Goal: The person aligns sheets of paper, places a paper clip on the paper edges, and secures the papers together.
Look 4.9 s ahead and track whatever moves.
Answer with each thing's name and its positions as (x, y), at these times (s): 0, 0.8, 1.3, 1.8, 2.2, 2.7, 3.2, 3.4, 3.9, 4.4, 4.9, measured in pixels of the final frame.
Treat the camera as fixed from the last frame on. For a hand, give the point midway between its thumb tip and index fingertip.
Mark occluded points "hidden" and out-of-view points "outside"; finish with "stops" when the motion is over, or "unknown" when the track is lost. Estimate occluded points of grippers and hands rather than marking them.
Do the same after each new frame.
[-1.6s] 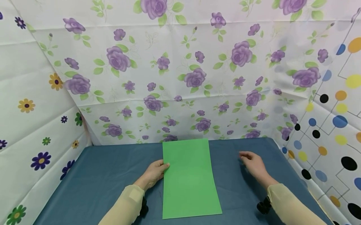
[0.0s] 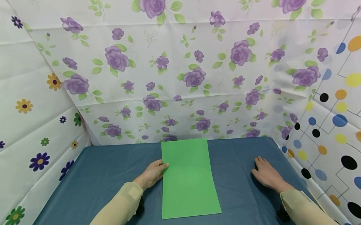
right hand: (249, 163) (242, 161) (231, 160) (221, 160) (218, 159) (221, 155) (220, 156) stops

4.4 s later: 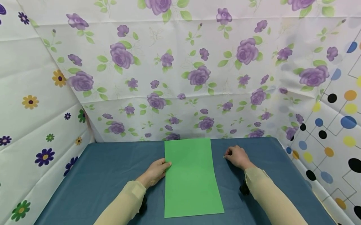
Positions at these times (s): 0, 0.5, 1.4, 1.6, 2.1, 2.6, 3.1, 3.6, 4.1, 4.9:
small paper clip: (225, 157) (225, 157) (226, 155) hidden hidden hidden hidden hidden (208, 129) (181, 133)
right hand: (222, 156) (222, 156) (223, 152) (223, 150) (227, 142) (225, 134) (225, 130) (218, 129) (207, 125) (179, 130)

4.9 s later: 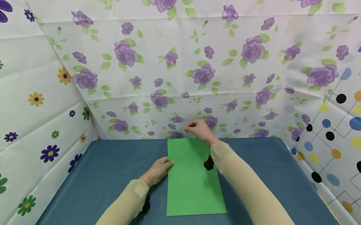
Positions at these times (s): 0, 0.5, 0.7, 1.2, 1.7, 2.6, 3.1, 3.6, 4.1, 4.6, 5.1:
small paper clip: (184, 132) (175, 135) (174, 136) (173, 137) stops
right hand: (183, 129) (173, 132) (172, 132) (171, 134) (170, 134) (170, 136) (171, 135) (176, 134) (175, 136) stops

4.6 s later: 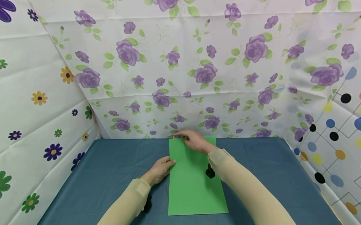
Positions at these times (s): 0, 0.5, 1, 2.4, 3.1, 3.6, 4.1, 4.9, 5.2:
right hand: (177, 137) (177, 137) (177, 138) (177, 139) (199, 130) (216, 145) (217, 154) (212, 163) (211, 165)

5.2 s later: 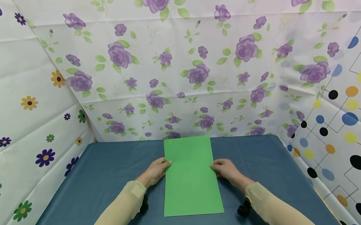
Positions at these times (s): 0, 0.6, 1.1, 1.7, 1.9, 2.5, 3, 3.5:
small paper clip: (169, 141) (169, 141) (172, 140) (173, 143) (173, 144) (173, 146) (173, 148) (173, 149)
left hand: (170, 158) (171, 159) (171, 168) (169, 169) (169, 169) (168, 171) (168, 174) (168, 175)

